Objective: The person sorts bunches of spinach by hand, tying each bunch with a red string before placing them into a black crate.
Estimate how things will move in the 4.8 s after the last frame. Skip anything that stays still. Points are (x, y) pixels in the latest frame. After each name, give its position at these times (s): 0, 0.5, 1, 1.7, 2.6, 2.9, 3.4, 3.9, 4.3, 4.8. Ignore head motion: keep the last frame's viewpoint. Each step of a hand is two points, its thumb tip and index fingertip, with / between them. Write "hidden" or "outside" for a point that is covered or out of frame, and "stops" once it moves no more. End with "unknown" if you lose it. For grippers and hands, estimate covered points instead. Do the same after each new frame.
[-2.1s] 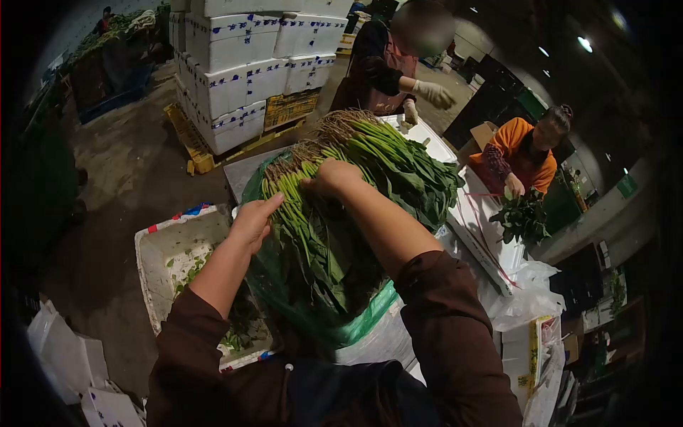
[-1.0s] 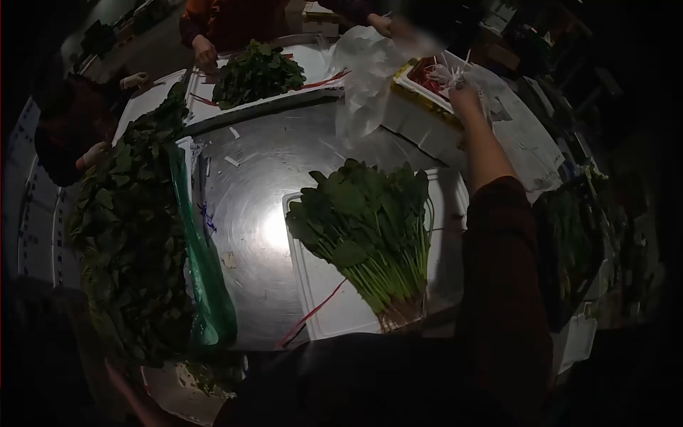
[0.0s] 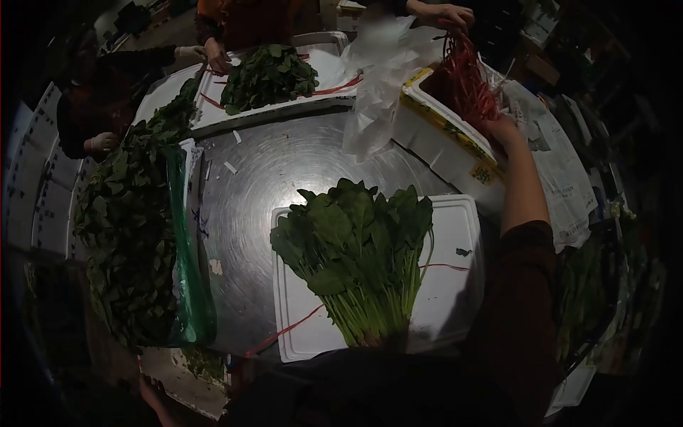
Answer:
bunch of spinach: hidden hidden hidden (129, 280) (127, 278) (125, 281) (125, 280) (106, 287) (99, 294) (94, 301)
left hand: (140, 373)/(146, 373) (141, 374)/(144, 368) (88, 331)/(88, 325) (96, 316)/(105, 312) (84, 311)/(97, 303) (79, 315)/(94, 311) (80, 306)/(88, 298) (73, 315)/(77, 302) (67, 315)/(67, 303) (67, 324)/(61, 309)
right hand: (477, 118)/(486, 117) (469, 126)/(469, 103) (110, 265)/(109, 239) (87, 275)/(89, 258) (86, 286)/(91, 259) (80, 281)/(84, 254) (84, 284)/(90, 256) (69, 308)/(70, 275) (62, 313)/(62, 292) (60, 320)/(53, 297)

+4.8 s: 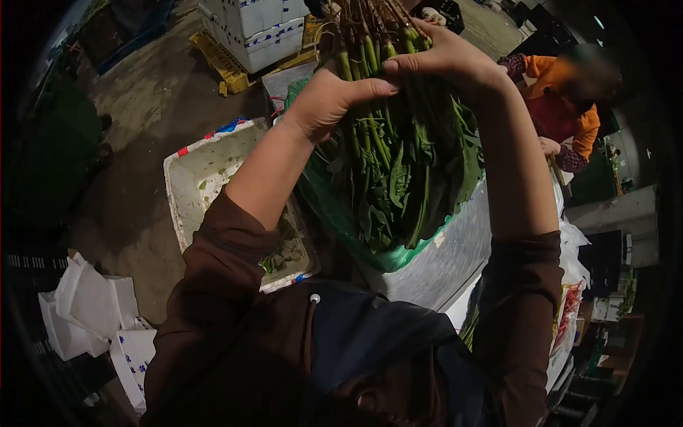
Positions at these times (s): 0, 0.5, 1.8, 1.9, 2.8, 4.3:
bunch of spinach: (397, 128) (448, 113) (562, 342) (542, 354) (497, 353) (491, 338)
left hand: (390, 90)/(390, 63) (443, 48)/(444, 22) (549, 350)/(568, 338) (540, 353)/(559, 355) (479, 359)/(494, 368) (464, 363)/(466, 368)
right hand: (387, 65)/(383, 29) (445, 65)/(437, 15) (531, 357)/(557, 353) (528, 357)/(553, 356) (479, 377)/(488, 366) (535, 305)/(534, 297)

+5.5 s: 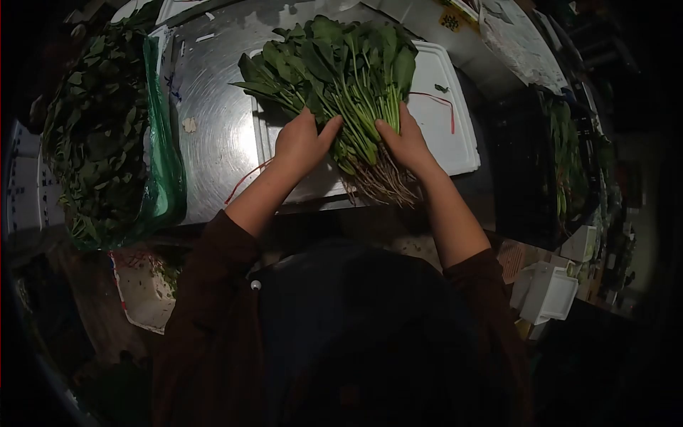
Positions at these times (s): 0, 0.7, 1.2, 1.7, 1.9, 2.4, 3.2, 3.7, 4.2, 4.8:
red string: (251, 174) (243, 184) (443, 105) (289, 174) (281, 168) (278, 142) (272, 117) (264, 136) (280, 107) (326, 108)
small spinach sprig: hidden hidden (416, 118) (448, 82) (402, 84) hidden hidden hidden hidden hidden
left hand: (341, 122)/(321, 110) (299, 155)/(295, 140) (285, 158)/(282, 154) (298, 147)/(302, 142) (303, 147)/(305, 143) (286, 140)/(295, 145) (296, 128)/(301, 142) (288, 131)/(297, 132) (303, 114)/(314, 118) (381, 116)/(380, 100)
right hand: (378, 121)/(395, 101) (421, 106)/(420, 97) (414, 138)/(416, 140) (448, 95)/(439, 100) (388, 110)/(394, 100) (442, 109)/(443, 101) (407, 120)/(406, 101) (457, 129)/(458, 127) (430, 102)/(424, 97) (356, 113)/(361, 103)

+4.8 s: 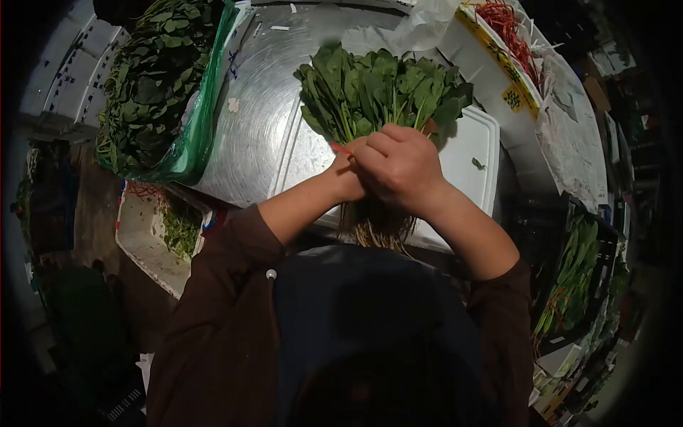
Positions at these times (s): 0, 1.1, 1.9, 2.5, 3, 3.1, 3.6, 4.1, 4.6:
red string: (341, 148) (371, 175) (383, 157) (405, 139) (398, 141) (400, 141) (409, 153) (398, 160) (389, 151)
left hand: (392, 174)/(398, 158) (378, 159)/(391, 150) (361, 143)/(354, 153) (399, 157)/(401, 148) (387, 150)/(378, 150) (393, 160)/(383, 152) (386, 153)/(379, 148) (383, 155)/(379, 151) (392, 147)/(388, 146)
right hand: (357, 167)/(367, 160) (398, 146)/(401, 143) (404, 127)/(401, 141) (410, 143)/(403, 140) (413, 138)/(408, 139) (407, 128)/(403, 133) (427, 135)/(419, 141) (411, 179)/(410, 176) (394, 145)/(385, 138)

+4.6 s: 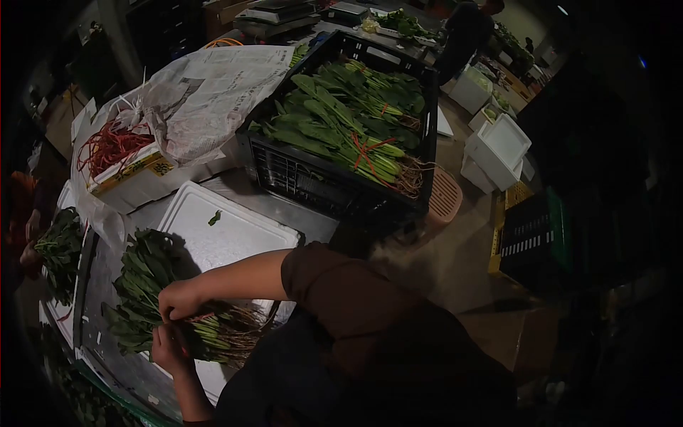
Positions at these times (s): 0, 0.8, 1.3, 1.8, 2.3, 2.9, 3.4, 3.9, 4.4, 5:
bunch of spinach: (176, 304) (176, 304) (176, 304) (180, 313) (161, 322) (196, 279) (379, 101) (372, 84) (355, 101) (375, 96)
red string: (176, 326) (181, 324) (186, 324) (186, 321) (174, 346) (236, 326) (395, 93) (383, 75) (365, 98) (376, 95)
left hand: (170, 326)/(169, 330) (178, 338)/(176, 341) (180, 361)/(190, 365) (173, 342)/(190, 336) (166, 361)/(174, 349) (213, 349)/(211, 328) (399, 109)/(379, 106) (385, 78)/(391, 86) (365, 102)/(366, 114) (393, 93)/(371, 102)
right hand: (173, 317)/(169, 322) (187, 311)/(182, 304) (198, 281)/(205, 275) (175, 305)/(191, 309) (167, 321)/(177, 328) (259, 325)/(244, 310) (416, 70)/(391, 81) (389, 64)/(379, 79) (367, 91)/(362, 101) (385, 90)/(386, 82)

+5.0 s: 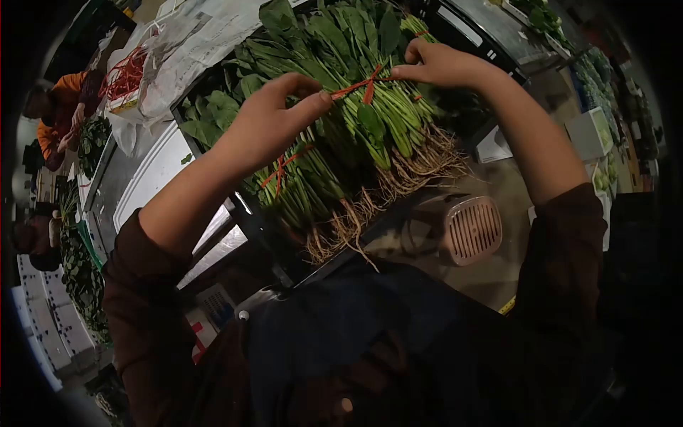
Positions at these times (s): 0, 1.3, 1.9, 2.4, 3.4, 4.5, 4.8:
bunch of spinach: (357, 85) (353, 106) (339, 108) (339, 108) hidden hidden hidden
red string: (365, 83) (344, 106) (344, 106) hidden hidden hidden hidden
red string: hidden hidden hidden hidden hidden (115, 265) (159, 245)
left hand: (331, 99)/(322, 98) (330, 89)/(319, 60) (311, 81)/(298, 46) (172, 280)/(159, 267) (160, 294)/(148, 280) (103, 301)/(105, 297) (130, 278)/(134, 278)
right hand: (396, 78)/(415, 64) (330, 64)/(345, 39) (338, 53)/(349, 32) (292, 30)/outside (103, 71)/(112, 64) (134, 214)/(140, 214) (209, 167)/(218, 165)

